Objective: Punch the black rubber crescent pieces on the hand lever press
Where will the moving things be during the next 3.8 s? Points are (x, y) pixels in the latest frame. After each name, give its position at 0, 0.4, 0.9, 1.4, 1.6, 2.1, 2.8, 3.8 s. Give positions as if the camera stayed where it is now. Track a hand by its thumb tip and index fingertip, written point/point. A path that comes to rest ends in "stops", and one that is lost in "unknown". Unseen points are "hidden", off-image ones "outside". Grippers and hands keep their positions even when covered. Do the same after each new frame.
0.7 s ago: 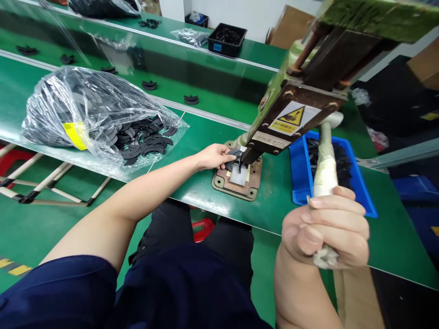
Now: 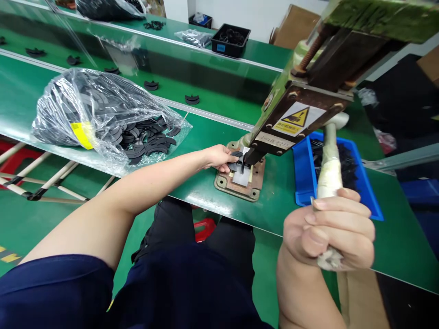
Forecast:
tape-wrapped press lever: (330, 178) (382, 160) outside stops
dark grey rubber crescent piece: (234, 160) (229, 163) (217, 187) (215, 191) (215, 195) (220, 196) (227, 198) (216, 168)
black rubber crescent piece: (244, 164) (244, 164) (235, 190) (228, 191) (228, 188) (228, 185) (228, 181) hidden
left hand: (243, 160)/(233, 162) (238, 159)/(227, 163) (228, 190)/(213, 192) (225, 187)/(212, 185) (225, 192)/(212, 193) (231, 197)/(218, 202) (230, 191)/(216, 198) (222, 162)/(215, 168)

